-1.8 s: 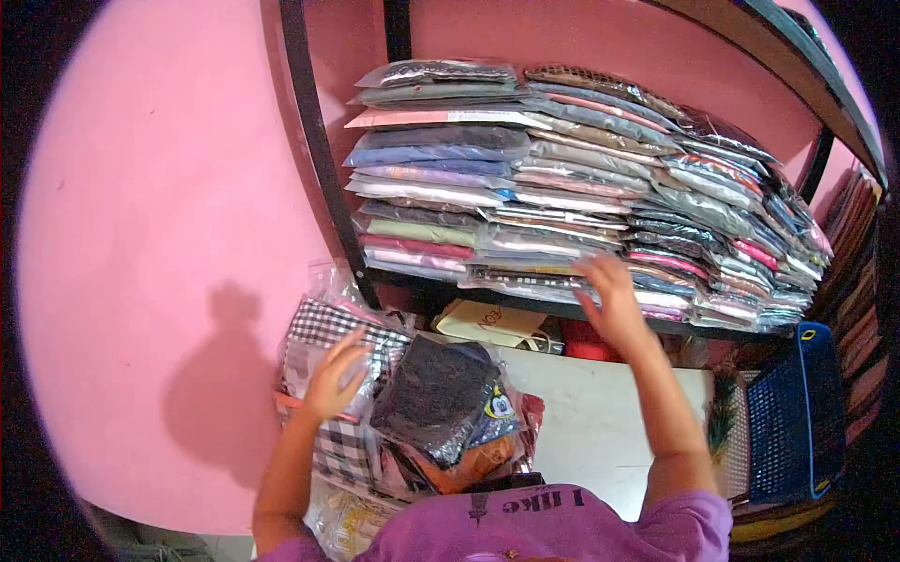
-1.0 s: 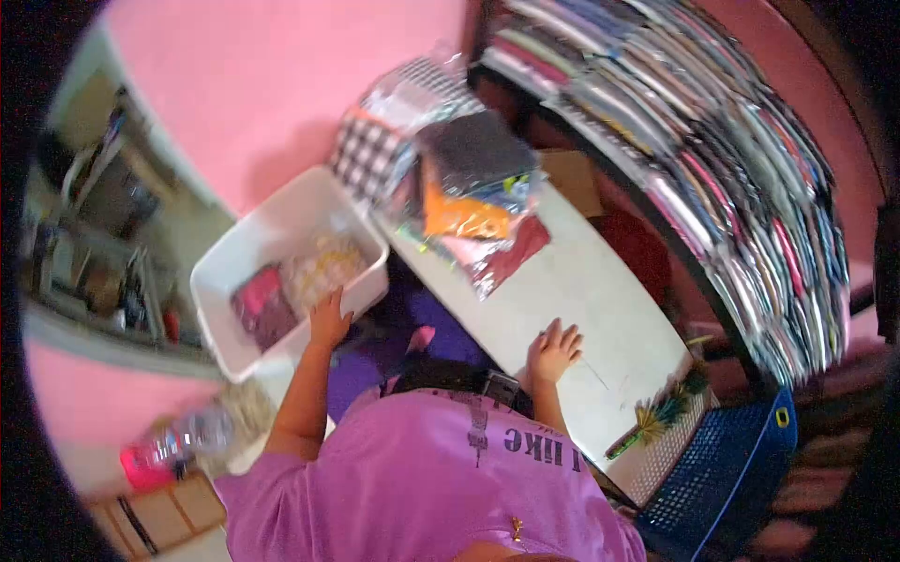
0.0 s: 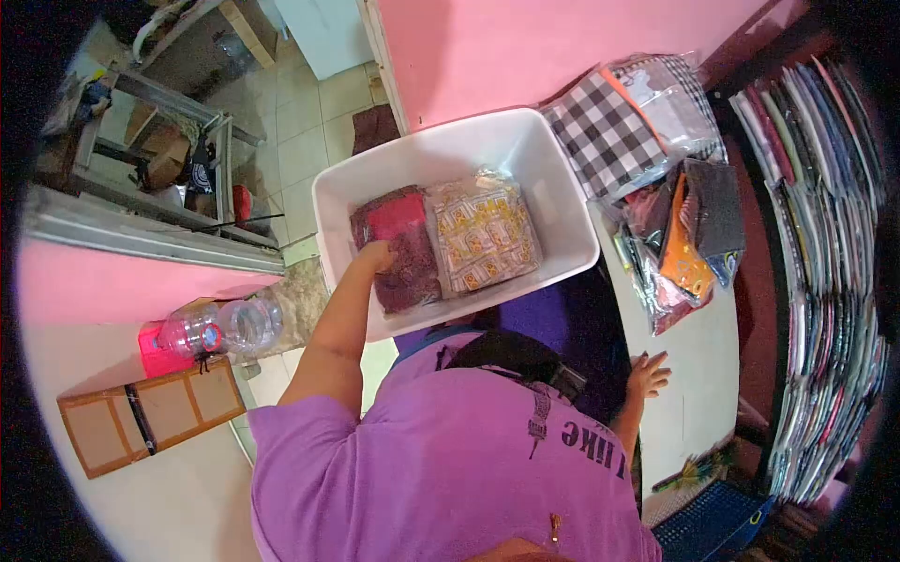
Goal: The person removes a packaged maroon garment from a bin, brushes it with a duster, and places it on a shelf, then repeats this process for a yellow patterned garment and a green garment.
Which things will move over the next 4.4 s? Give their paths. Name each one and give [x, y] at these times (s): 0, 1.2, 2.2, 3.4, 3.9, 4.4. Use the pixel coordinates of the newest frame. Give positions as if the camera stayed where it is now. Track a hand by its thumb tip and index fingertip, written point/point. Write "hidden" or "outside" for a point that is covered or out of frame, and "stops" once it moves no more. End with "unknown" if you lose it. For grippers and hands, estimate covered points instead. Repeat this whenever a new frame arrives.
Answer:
maroon garment in a clear and pink printed bag: [398, 249] [401, 250] [406, 243] [726, 411] [708, 391] [731, 410]
green and yellow feather duster: [699, 469] [699, 469] [699, 469] [702, 469] [709, 466] [742, 474]
left hand: [397, 257]/[391, 251] [375, 232]/[357, 214] [384, 214]/[376, 197] [710, 378]/[732, 347] [693, 367]/[710, 341] [732, 393]/[755, 375]
right hand: [643, 353]/[666, 353] [644, 357]/[667, 357] [641, 355]/[664, 355] [661, 481]/[674, 484] [668, 479]/[679, 484] [738, 430]/[757, 433]

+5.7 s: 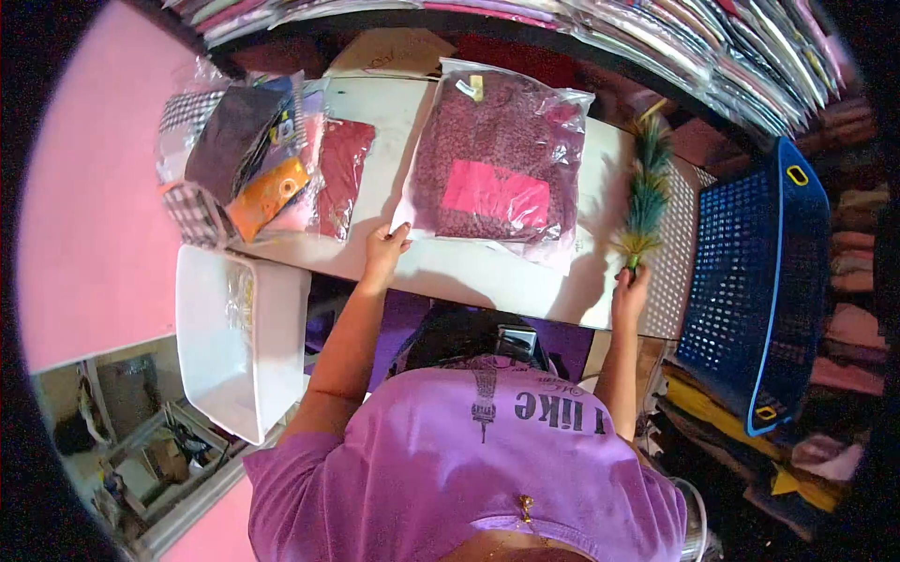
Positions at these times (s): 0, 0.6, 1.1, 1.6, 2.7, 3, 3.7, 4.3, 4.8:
maroon garment in a clear and pink printed bag: [499, 160] [487, 165] [487, 165] [487, 165] [487, 165] [495, 171] [519, 189] [510, 193] [501, 194]
green and yellow feather duster: [644, 192] [456, 193] [469, 196] [486, 108] [586, 172] [596, 207] [471, 232] [458, 189] [462, 169]
left hand: [408, 225]/[409, 228] [343, 271]/[343, 261] [454, 246]/[458, 208] [448, 248]/[445, 206] [447, 246]/[444, 205] [414, 217]/[401, 193] [408, 243]/[415, 233] [398, 213]/[385, 185] [425, 253]/[413, 209]
right hand: [626, 271]/[638, 259] [529, 286]/[526, 267] [560, 238]/[557, 219] [545, 159]/[544, 145] [598, 273]/[604, 257] [606, 287]/[609, 275] [544, 301]/[539, 278] [532, 255]/[528, 234] [529, 235]/[525, 218]

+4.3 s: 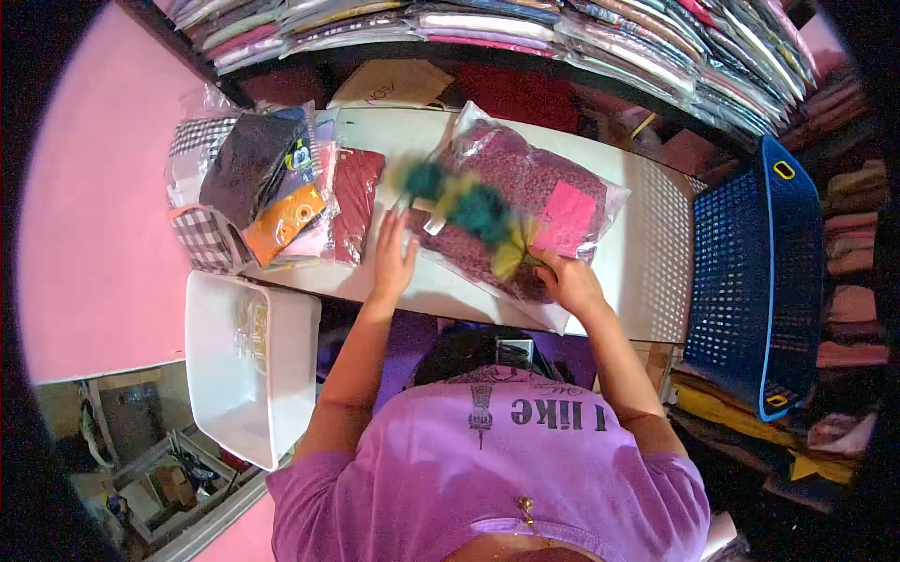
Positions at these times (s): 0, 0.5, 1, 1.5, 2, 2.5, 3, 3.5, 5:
green and yellow feather duster: [470, 211] [472, 193] [577, 174] [636, 207] [651, 212] [651, 204] [627, 182] [463, 264] [626, 174]
left hand: [412, 236]/[400, 210] [438, 275]/[425, 233] [437, 271]/[427, 233] [428, 237]/[420, 238] [444, 168]/[440, 162] [419, 226]/[433, 218] [432, 277]/[428, 267] [401, 272]/[400, 268] [460, 264]/[457, 225]
right hand: [542, 269]/[537, 250] [537, 251]/[532, 236] [595, 244]/[601, 235] [628, 272]/[639, 266] [593, 194]/[603, 198] [646, 255]/[669, 241] [615, 278]/[624, 262] [545, 320]/[534, 303] [629, 237]/[633, 222]

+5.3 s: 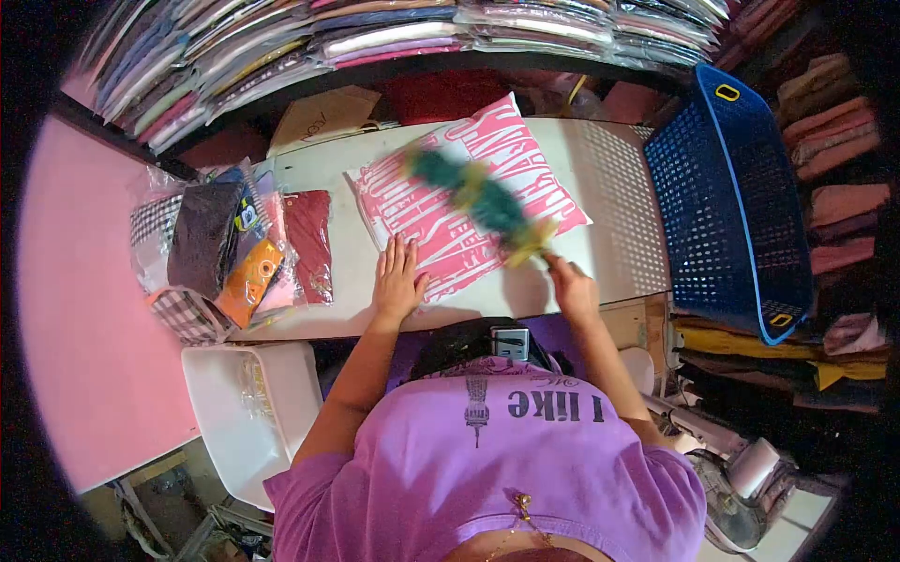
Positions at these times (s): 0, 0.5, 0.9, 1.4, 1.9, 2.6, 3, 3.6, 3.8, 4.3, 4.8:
maroon garment in a clear and pink printed bag: [464, 200] [464, 200] [464, 200] [464, 200] [464, 200] [464, 200] [496, 213] [493, 213] [498, 236] [518, 206] [614, 187]
green and yellow feather duster: [478, 197] [540, 200] [472, 192] [484, 154] [501, 146] [580, 165] [652, 116] stops
left hand: [427, 275]/[412, 240] [426, 273]/[412, 240] [427, 274]/[412, 241] [425, 275]/[410, 241] [425, 274]/[411, 240] [439, 282]/[423, 249] [475, 287]/[469, 262] [448, 245]/[437, 227] [445, 266]/[433, 234] [515, 337]/[471, 324] unknown
right hand: [554, 271]/[550, 255] [583, 289]/[584, 274] [551, 262]/[548, 246] [537, 232]/[535, 218] [543, 241]/[544, 224] [614, 249]/[618, 235] [607, 233]/[607, 228] [553, 228]/[554, 215] [581, 214]/[570, 202] [630, 189]/[621, 160] [785, 98]/[763, 49]

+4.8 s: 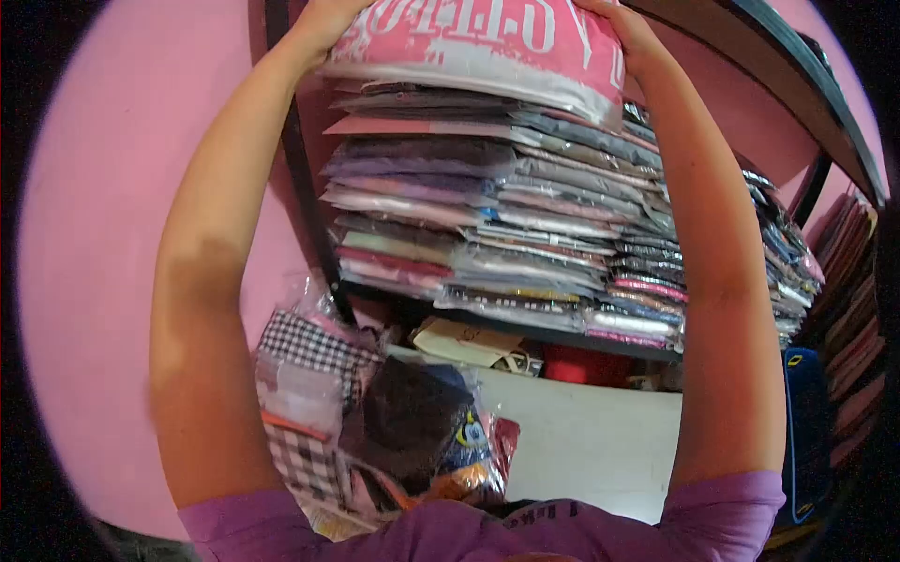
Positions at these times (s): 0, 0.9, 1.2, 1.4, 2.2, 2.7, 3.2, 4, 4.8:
maroon garment in a clear and pink printed bag: [478, 42] [418, 82] [423, 72] [423, 72] hidden hidden hidden hidden hidden
yellow patterned garment in a clear bag: [248, 290] [248, 290] [248, 290] [248, 290] [248, 290] [248, 290] [248, 290] outside outside
left hand: outside [333, 82]/[334, 80] [323, 155]/[332, 130] [344, 383]/[351, 355] outside outside outside outside outside
right hand: outside [472, 65]/[479, 65] [548, 106]/[540, 75] [649, 309]/[646, 284] [654, 486]/[657, 463] [634, 504]/[645, 477] [569, 544]/[595, 506] [578, 545]/[601, 508] [570, 552]/[595, 512]

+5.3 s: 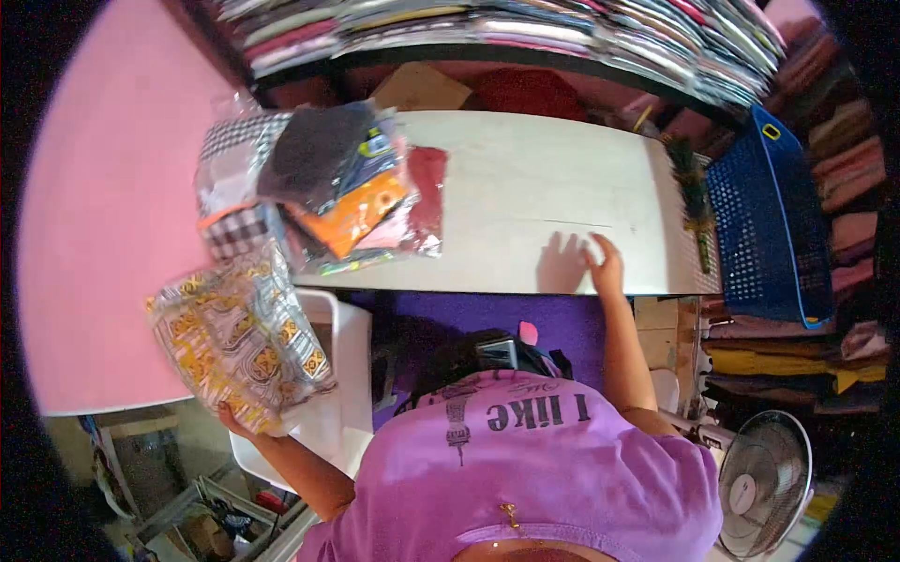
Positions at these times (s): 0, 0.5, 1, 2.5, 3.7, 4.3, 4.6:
green and yellow feather duster: [692, 197] [684, 196] [679, 193] [512, 236] [568, 178] [556, 202] [640, 181]
yellow patterned garment in a clear bag: [242, 337] [514, 209] [527, 209] [560, 207] stops
left hand: [216, 401]/[227, 367] [466, 247]/[453, 239] [500, 207]/[496, 213] [439, 242]/[434, 226] [481, 257]/[484, 239] [479, 256]/[483, 238] [484, 264]/[487, 244]
right hand: [586, 253]/[593, 236] [686, 250]/[701, 243] [679, 246]/[689, 239] [588, 292]/[583, 275] [592, 242]/[596, 229] [627, 260]/[626, 247] [654, 250]/[655, 241]

